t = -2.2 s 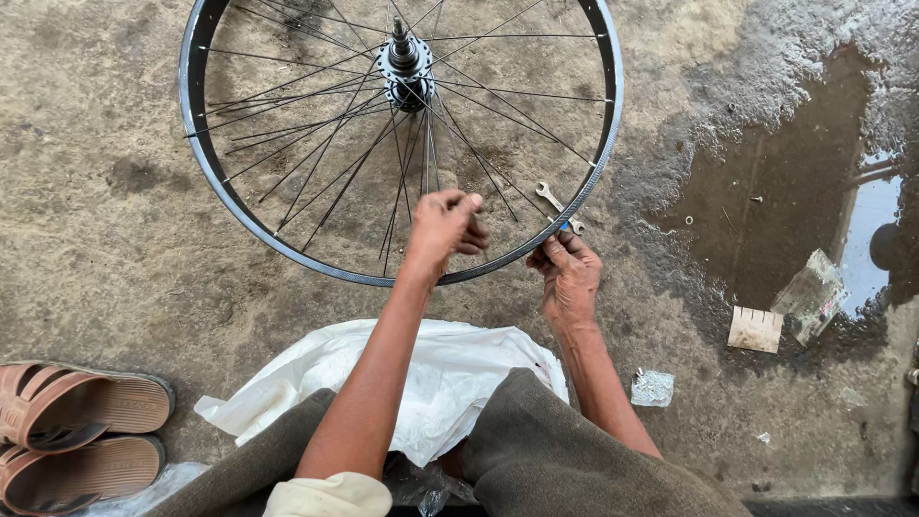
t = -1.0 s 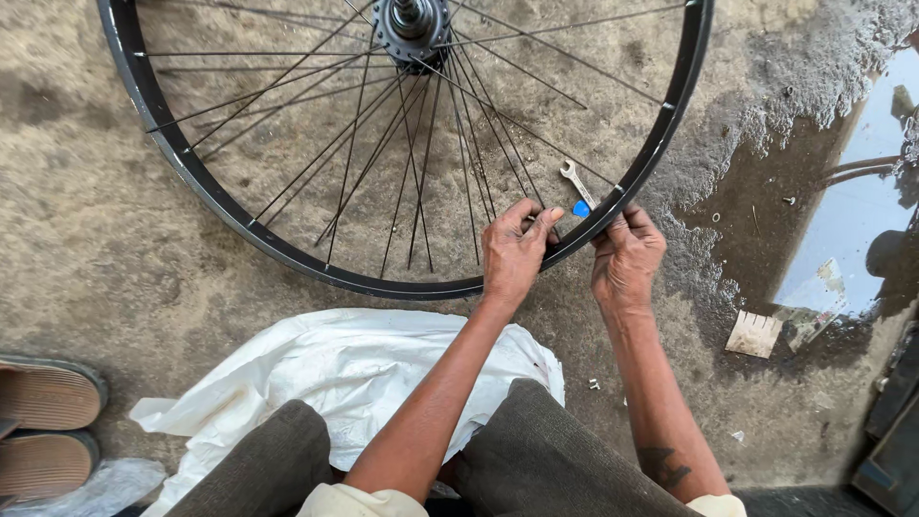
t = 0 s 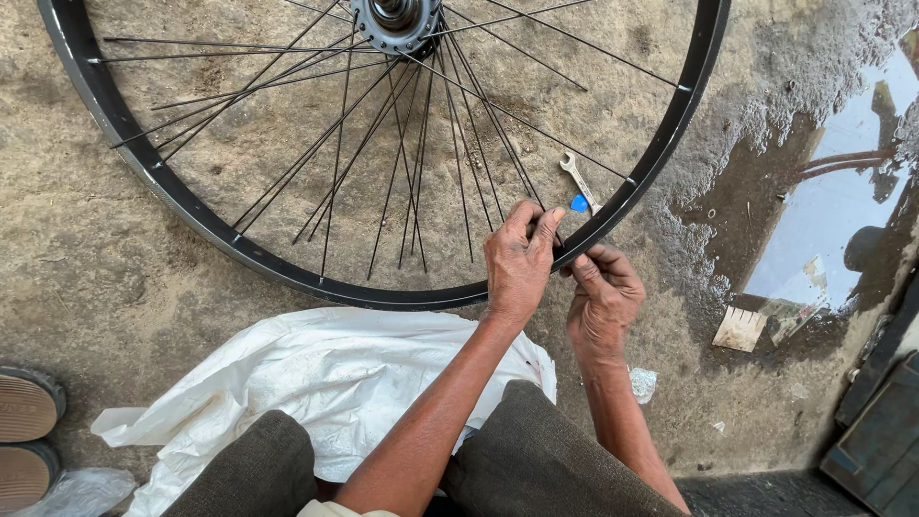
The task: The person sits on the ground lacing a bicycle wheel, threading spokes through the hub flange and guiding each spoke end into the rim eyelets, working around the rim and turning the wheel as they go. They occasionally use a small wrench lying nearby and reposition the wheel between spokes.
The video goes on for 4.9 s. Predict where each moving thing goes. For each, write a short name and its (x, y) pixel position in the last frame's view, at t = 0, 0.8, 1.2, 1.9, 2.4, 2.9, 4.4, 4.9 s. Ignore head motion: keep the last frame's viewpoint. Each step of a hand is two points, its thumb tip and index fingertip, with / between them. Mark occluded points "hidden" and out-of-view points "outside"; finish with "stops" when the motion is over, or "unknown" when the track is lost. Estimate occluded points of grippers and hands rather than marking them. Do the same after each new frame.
black spoked bicycle wheel: (392, 22) (389, 19) (387, 12) outside outside stops
left hand: (559, 211)/(551, 227) (557, 211)/(550, 225) (556, 212)/(548, 225) (558, 218)/(558, 210) (575, 205)/(568, 196) (568, 205)/(554, 207) (569, 200)/(549, 204) (566, 196)/(544, 206)
right hand: (583, 257)/(587, 247) (564, 255)/(572, 249) (563, 253)/(570, 247) (569, 227)/(577, 222) (562, 223)/(570, 220) (564, 225)/(570, 219) (556, 227)/(568, 219) (553, 231)/(569, 221)

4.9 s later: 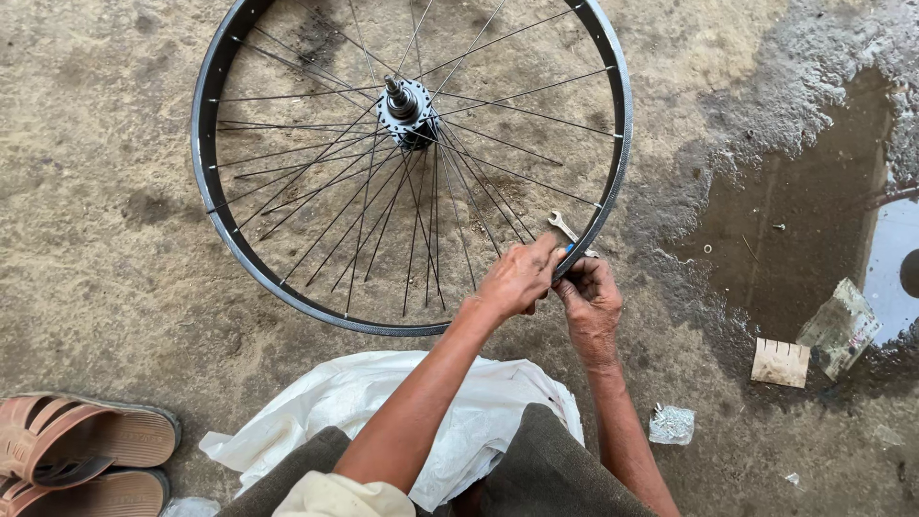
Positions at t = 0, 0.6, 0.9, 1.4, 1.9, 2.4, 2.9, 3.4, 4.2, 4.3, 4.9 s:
left hand: (560, 248)/(546, 260) (564, 244)/(553, 257) (567, 243)/(554, 257) (573, 242)/(570, 250) (576, 237)/(564, 249) (315, 133)/(309, 112) (327, 149)/(322, 138) (450, 214)/(454, 227) (460, 241)/(434, 183) (459, 240)/(427, 188) (453, 227)/(455, 238)
right hand: (556, 279)/(568, 269) (568, 283)/(581, 263) (573, 284)/(582, 261) (577, 282)/(585, 260) (614, 264)/(615, 249) (428, 181)/(423, 167) (453, 237)/(451, 224) (488, 256)/(485, 249) (502, 239)/(481, 214) (498, 227)/(479, 205) (472, 232)/(447, 211)

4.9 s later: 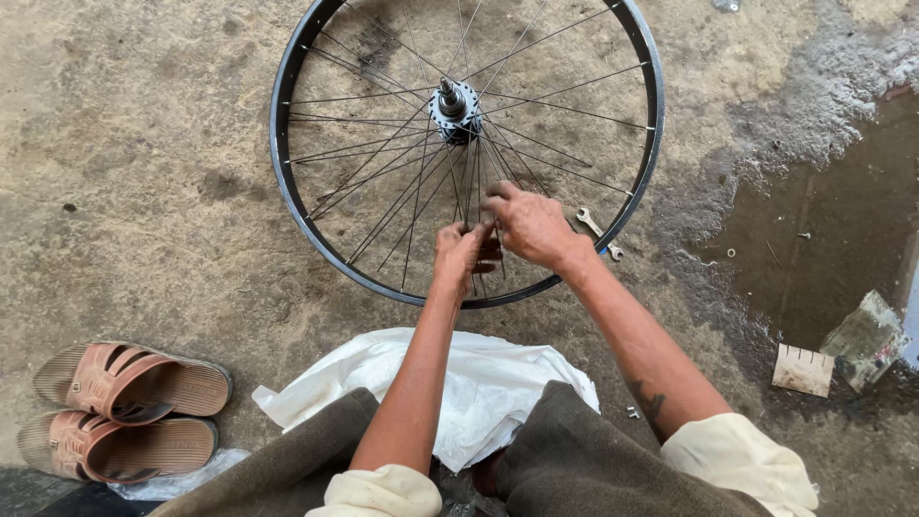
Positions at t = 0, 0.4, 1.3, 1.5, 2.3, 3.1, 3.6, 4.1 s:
left hand: (487, 221)/(488, 232) (490, 245)/(490, 279) (510, 250)/(494, 267) (514, 252)/(495, 263) (504, 266)/(504, 261) (518, 245)/(517, 237) (544, 243)/(529, 239) (551, 245)/(534, 237)
right hand: (504, 225)/(483, 204) (518, 220)/(516, 197) (525, 211)/(508, 161) (516, 201)/(523, 145) (524, 238)/(516, 209) (526, 271)/(527, 248) (620, 425)/(629, 417) (620, 416)/(628, 415)

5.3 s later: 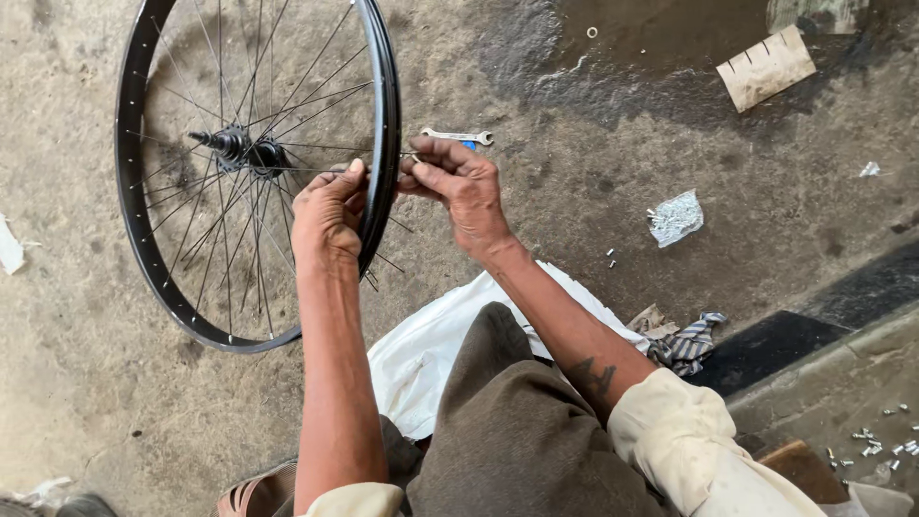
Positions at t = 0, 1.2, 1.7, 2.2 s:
left hand: (355, 162)/(348, 168) (437, 156)/(423, 166) (424, 155)/(417, 170) (437, 162)/(435, 156)
right hand: (423, 167)/(416, 151) (454, 172)/(455, 166) (461, 167)/(464, 165) (455, 178)/(459, 171)

